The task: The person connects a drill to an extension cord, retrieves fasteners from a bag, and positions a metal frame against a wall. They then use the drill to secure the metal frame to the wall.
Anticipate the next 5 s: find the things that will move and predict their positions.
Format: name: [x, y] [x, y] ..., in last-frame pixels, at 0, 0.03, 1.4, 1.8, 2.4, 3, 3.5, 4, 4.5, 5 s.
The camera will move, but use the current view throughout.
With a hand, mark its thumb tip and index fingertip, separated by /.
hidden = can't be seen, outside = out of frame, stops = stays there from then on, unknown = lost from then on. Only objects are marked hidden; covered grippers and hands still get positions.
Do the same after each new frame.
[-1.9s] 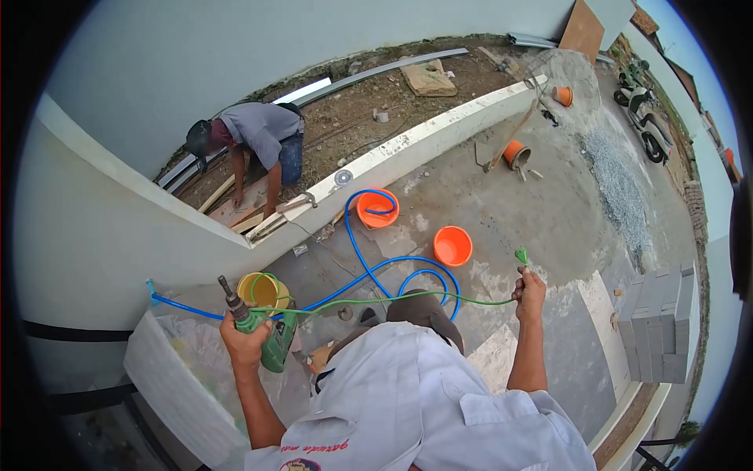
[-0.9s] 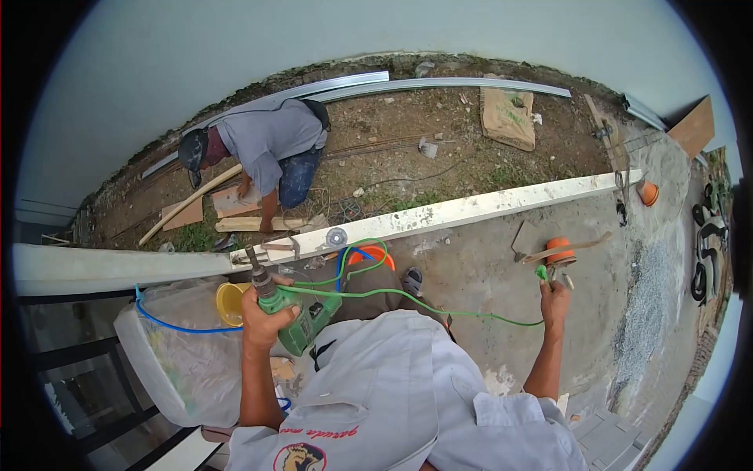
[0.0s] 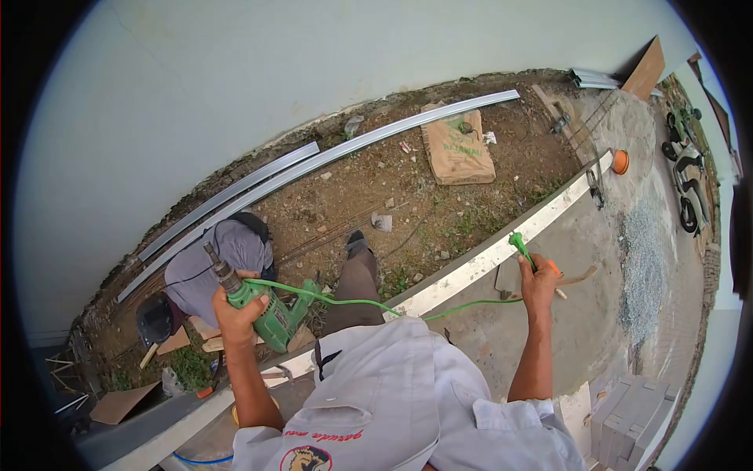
green electric drill: [265, 310] [259, 286] outside outside [483, 29] [492, 47] [475, 103] [460, 147] hidden hidden
green drill cord with plug: [518, 244] [512, 228] [521, 91] [507, 117] [495, 115] [407, 131] [408, 229] [360, 267] [375, 264] [432, 248]
extension cord with white socket: hidden hidden hidden hidden [328, 291] [328, 291] [328, 291] [328, 291] [328, 291] [376, 270]
left hand: [263, 299]/[252, 277] [261, 281]/[251, 260] [420, 12]/[421, 10] [446, 5]/[452, 5] [488, 35]/[496, 40] [493, 52]/[502, 60] [476, 114]/[489, 124] [451, 149]/[459, 148] [452, 158]/[455, 156] [454, 186]/[454, 184]
right hand: [523, 257]/[526, 258] [516, 242]/[520, 245] [515, 92]/[513, 98] [494, 109]/[488, 114] [486, 103]/[479, 111] [401, 122]/[391, 126] [403, 219]/[399, 217] [357, 262]/[354, 264] [371, 260]/[368, 264] [427, 242]/[423, 247]

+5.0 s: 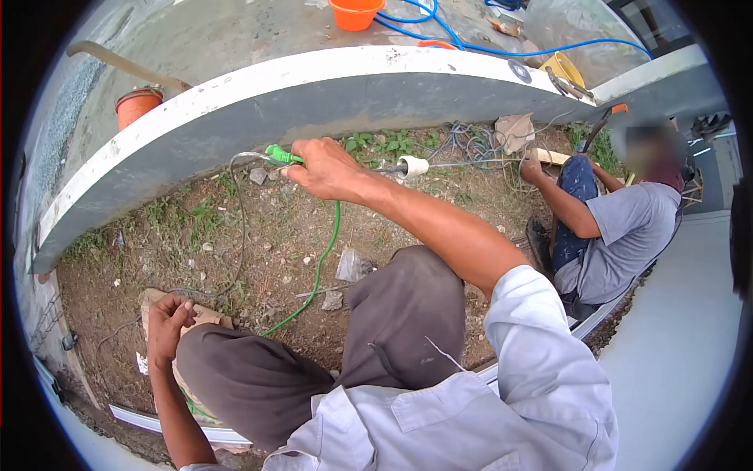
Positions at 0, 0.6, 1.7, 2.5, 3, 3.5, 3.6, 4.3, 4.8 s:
green drill cord with plug: [280, 154] [334, 129] [89, 150] [251, 120] [188, 212] [183, 230] [183, 241] [205, 174] [173, 257]
extension cord with white socket: [412, 166] hidden [161, 218] [202, 268] [189, 262] [186, 278] [185, 284] [142, 287] [174, 267]
left hand: [188, 304]/[189, 310] [215, 293]/[211, 285] [187, 283]/[181, 282] [201, 288]/[195, 283] [191, 278]/[187, 273] [187, 294]/[182, 293] [185, 301]/[182, 301] [144, 307]/[141, 292] [172, 288]/[160, 269]
right hand: [288, 171]/[302, 166] [338, 143]/[347, 137] [72, 192]/[84, 188] [236, 138]/[247, 146] [194, 237]/[210, 230] [199, 257]/[211, 246] [200, 264]/[210, 254] [198, 184]/[209, 174] [170, 262]/[168, 247]

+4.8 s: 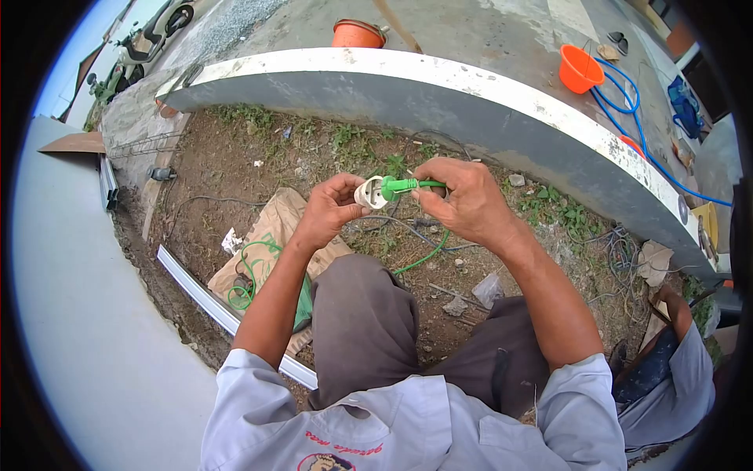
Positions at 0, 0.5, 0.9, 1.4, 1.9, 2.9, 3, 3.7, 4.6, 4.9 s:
green electric drill: [302, 300] [302, 300] [302, 300] [302, 300] [295, 285] [265, 185] [296, 144] [318, 190] [317, 202] [316, 202]
green drill cord with plug: [395, 187] [405, 195] [418, 198] [465, 209] [440, 174] stops
extension cord with white socket: [372, 193] [387, 201] [398, 206] [451, 216] [434, 190] stops
left hand: [368, 210]/[367, 187] [384, 219]/[386, 198] [390, 221]/[393, 204] [315, 259]/[290, 252] [315, 289]/[286, 285] [246, 202]/[271, 192] [272, 170]/[305, 160] [308, 178]/[348, 170] [303, 183]/[337, 169] [297, 188]/[334, 166]
right hand: [421, 193]/[425, 181] [426, 202]/[429, 188] [426, 200]/[430, 195] [463, 213]/[469, 204] [447, 202]/[444, 179] [364, 235]/[361, 175] [359, 238]/[356, 172] [381, 237]/[381, 203] [377, 244]/[378, 207] [381, 243]/[370, 196]

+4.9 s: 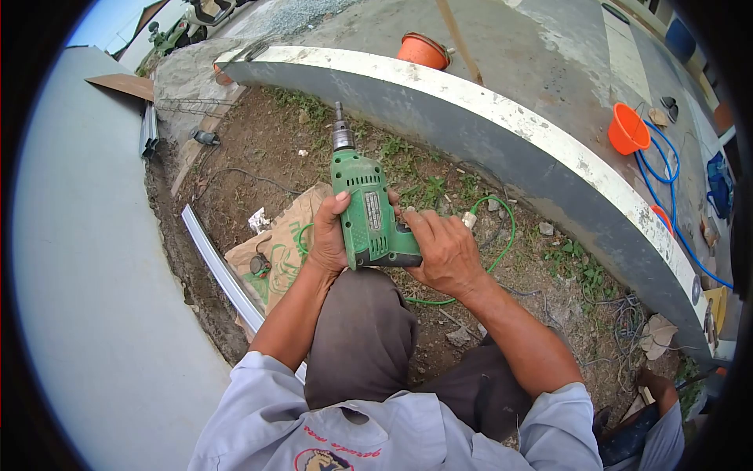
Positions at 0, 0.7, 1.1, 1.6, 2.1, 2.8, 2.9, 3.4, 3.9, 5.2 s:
green electric drill: [365, 212] [364, 214] [366, 214] [363, 216] [274, 246] [317, 272] [310, 275] stops
left hand: [344, 191]/[382, 178] [348, 189]/[383, 184] [349, 190]/[383, 186] [350, 189]/[381, 187] [290, 241]/[259, 234] [327, 266]/[305, 261] [328, 253]/[313, 252] [302, 359]/[299, 328] [106, 414]/[130, 395] outside
right hand: [408, 261]/[409, 215] [407, 263]/[405, 216] [408, 267]/[405, 218] [405, 267]/[403, 216] [465, 220]/[468, 172] [468, 215]/[472, 171] [499, 217]/[501, 173] [543, 450]/[559, 420] unknown

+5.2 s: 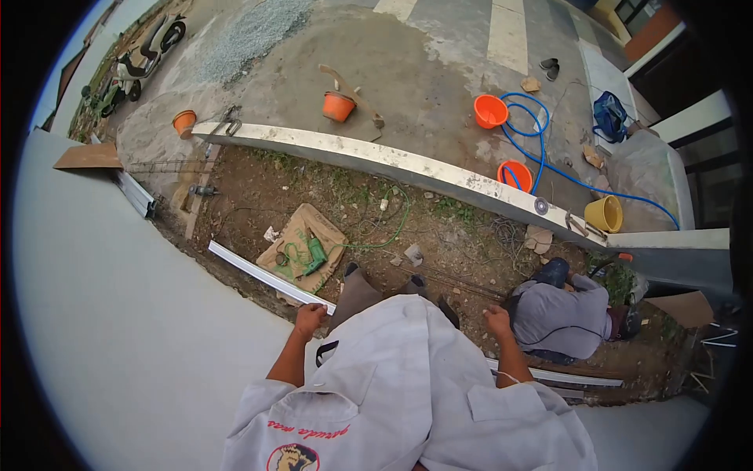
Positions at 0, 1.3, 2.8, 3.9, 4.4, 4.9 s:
left hand: [326, 309]/[326, 310] [357, 277]/[355, 277] [357, 258]/[357, 263] [362, 156]/[361, 163] [434, 39]/[430, 45] [425, 51]/[421, 55]
right hand: [483, 312]/[487, 308] [477, 346]/[480, 346] [496, 294]/[503, 289] [505, 213]/[505, 214] [517, 110]/[519, 113] [534, 102]/[537, 108]

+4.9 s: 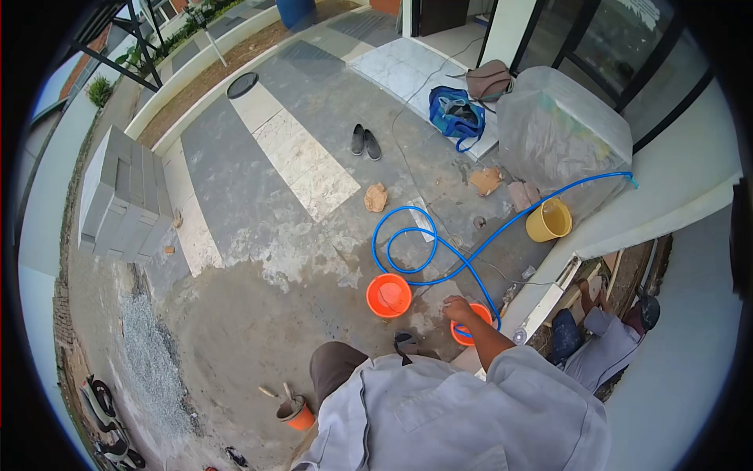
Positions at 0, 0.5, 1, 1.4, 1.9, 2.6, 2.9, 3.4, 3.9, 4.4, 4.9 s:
left hand: [324, 417]/[325, 419] [231, 291]/[234, 293] [266, 199]/[267, 201] [249, 194]/[250, 197] [278, 158]/[278, 158] [301, 93]/[300, 98] [306, 100]/[304, 105] [307, 91]/[306, 97] [303, 94]/[303, 99] [344, 80]/[343, 85] [403, 70]/[399, 72]
right hand: [439, 309]/[444, 302] [411, 338]/[415, 334] [377, 289]/[384, 292] [378, 233]/[387, 234] [387, 204]/[395, 206] [371, 147]/[379, 153] [351, 167]/[358, 177] [366, 161]/[375, 166] [375, 138]/[380, 142] [436, 87]/[441, 92] [465, 99]/[466, 103]

